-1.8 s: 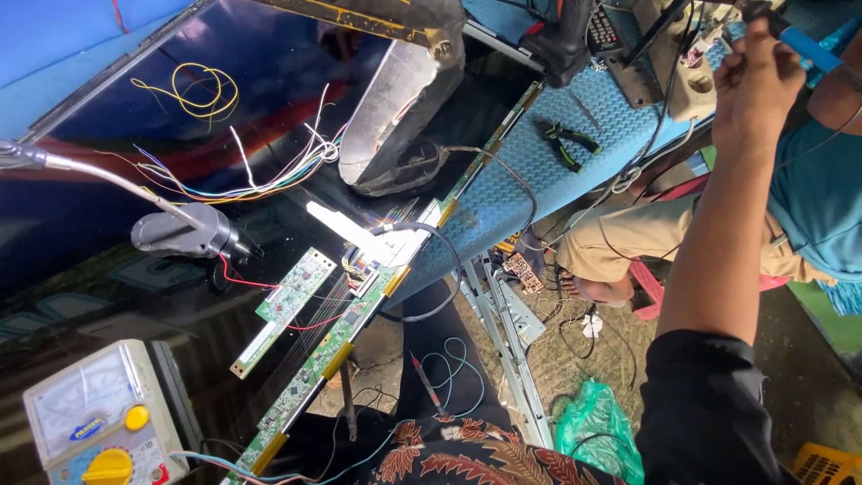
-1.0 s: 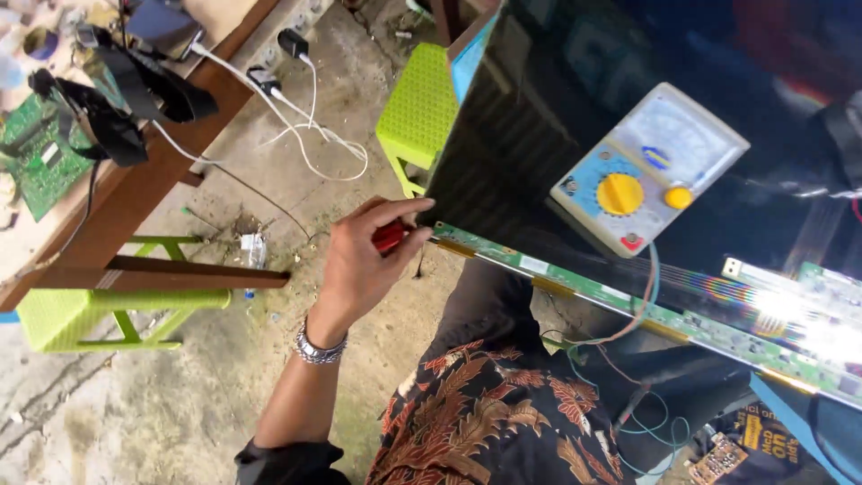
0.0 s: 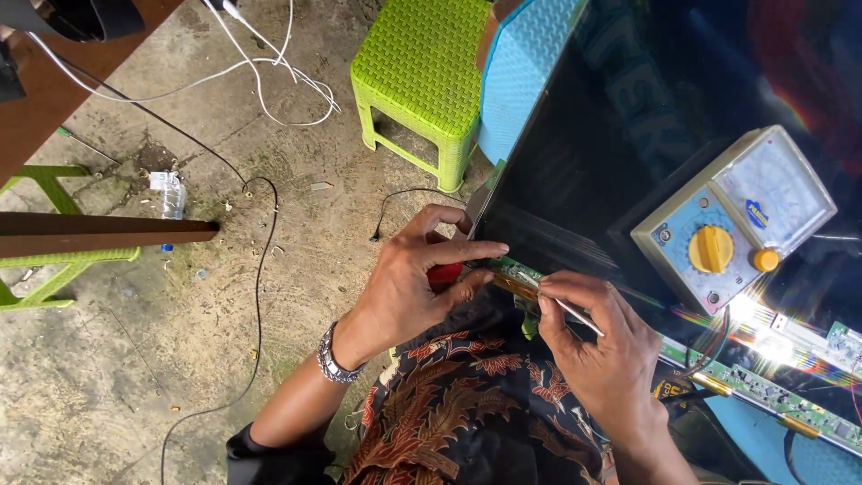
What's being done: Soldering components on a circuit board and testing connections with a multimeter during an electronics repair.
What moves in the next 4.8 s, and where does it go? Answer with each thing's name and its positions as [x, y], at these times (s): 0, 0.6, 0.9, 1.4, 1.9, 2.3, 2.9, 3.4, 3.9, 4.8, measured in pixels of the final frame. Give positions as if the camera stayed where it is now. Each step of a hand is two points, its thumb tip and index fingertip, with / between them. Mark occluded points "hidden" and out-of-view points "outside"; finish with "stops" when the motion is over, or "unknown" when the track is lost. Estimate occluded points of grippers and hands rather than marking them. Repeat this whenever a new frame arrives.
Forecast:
right hand: [542, 298]/[549, 292] [540, 292]/[546, 290] [541, 293]/[545, 291] [538, 292]/[542, 291] [537, 295]/[540, 294] stops

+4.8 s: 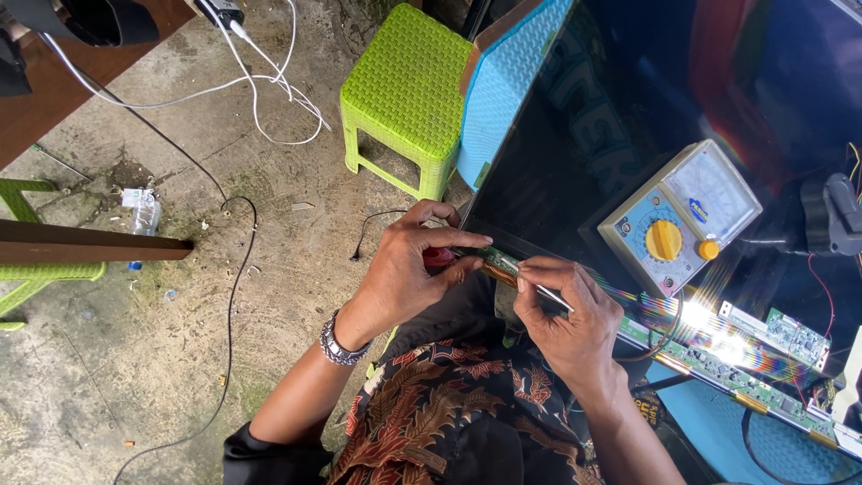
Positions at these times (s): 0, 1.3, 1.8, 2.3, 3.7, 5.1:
red solder spool: [438, 257] [438, 257] [389, 337] hidden [445, 311] [455, 293]
metal tweezers: [540, 287] [612, 290] hidden hidden hidden hidden
left hand: [477, 260]/[488, 238] [481, 266]/[488, 232] [397, 301]/[405, 292] [576, 357]/[571, 367] [463, 298]/[472, 298] [482, 279]/[487, 275]
right hand: [520, 276]/[520, 276] [612, 291]/[616, 284] outside outside [502, 314]/[505, 261] [829, 386]/[839, 371]

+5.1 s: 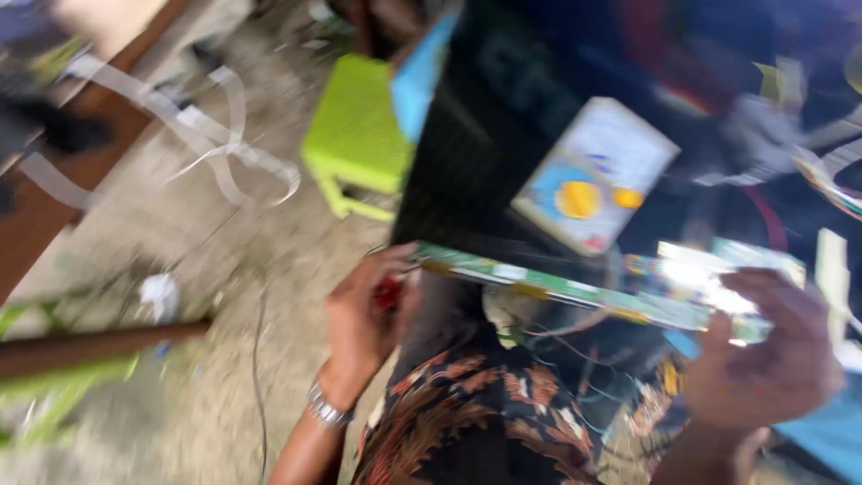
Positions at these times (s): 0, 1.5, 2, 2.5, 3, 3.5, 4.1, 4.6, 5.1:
blue-handled soldering iron: hidden hidden hidden hidden [564, 269] [551, 261] [541, 264] [544, 264] [510, 268]
red solder spool: [388, 292] [370, 283] [393, 286] stops
left hand: [412, 275]/[414, 270] [397, 259]/[388, 257] [413, 267]/[404, 266] [419, 265]/[418, 258] [412, 274]/[407, 270] [413, 268]/[404, 269] stops

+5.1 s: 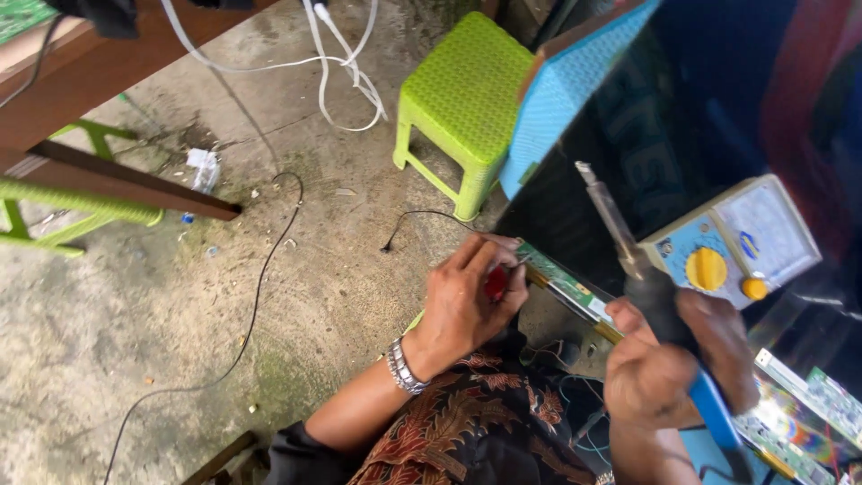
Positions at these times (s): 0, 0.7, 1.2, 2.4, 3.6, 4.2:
blue-handled soldering iron: [669, 330] [716, 283] [694, 289] [639, 330] [633, 334] outside
right hand: [680, 357]/[670, 315] [698, 274]/[682, 261] [668, 279]/[661, 267] [605, 311]/[614, 292] [600, 308]/[606, 292] outside/[813, 464]

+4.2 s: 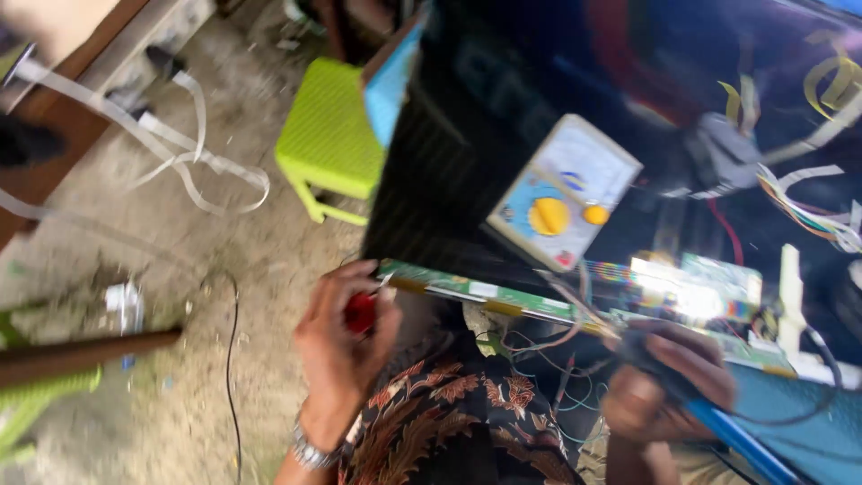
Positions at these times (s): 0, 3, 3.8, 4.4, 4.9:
red solder spool: [360, 313] outside stops
thin copper wire: hidden hidden outside [584, 263] [578, 276]
left hand: [384, 296]/[377, 285] outside outside [403, 256]/[405, 251] [414, 275]/[412, 267]
right hand: [649, 387]/[667, 352] outside outside [742, 276]/[730, 266] [733, 280]/[735, 274]

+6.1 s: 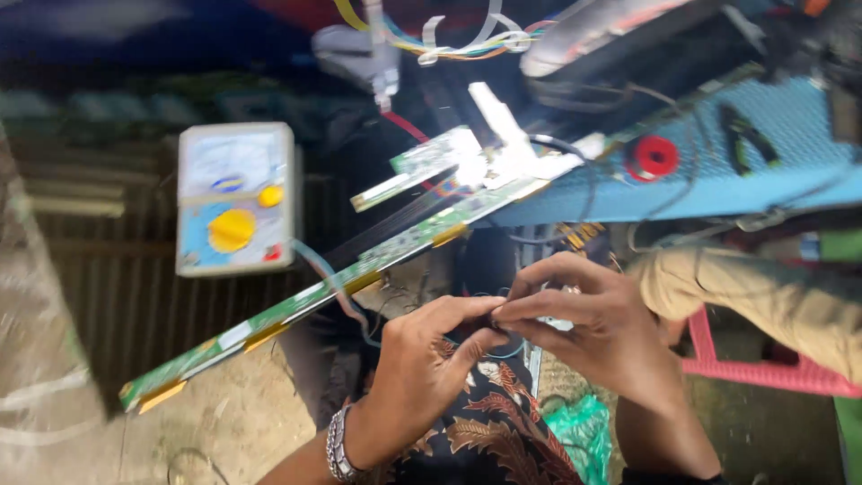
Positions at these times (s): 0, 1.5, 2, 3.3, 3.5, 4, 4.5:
blue-handled soldering iron: hidden hidden hidden [754, 345] [718, 341] [702, 333] [701, 331]
thin copper wire: [496, 318] [658, 217] [679, 197] [658, 206] stops
left hand: [504, 339]/[505, 304] [659, 228]/[662, 219] [676, 223]/[678, 218] [655, 226]/[658, 221] stops
right hand: [505, 322]/[497, 317] [658, 210]/[669, 204] [675, 208]/[677, 198] [764, 350]/[760, 320] [723, 341]/[718, 318] [700, 328]/[697, 308] [703, 326]/[698, 305]

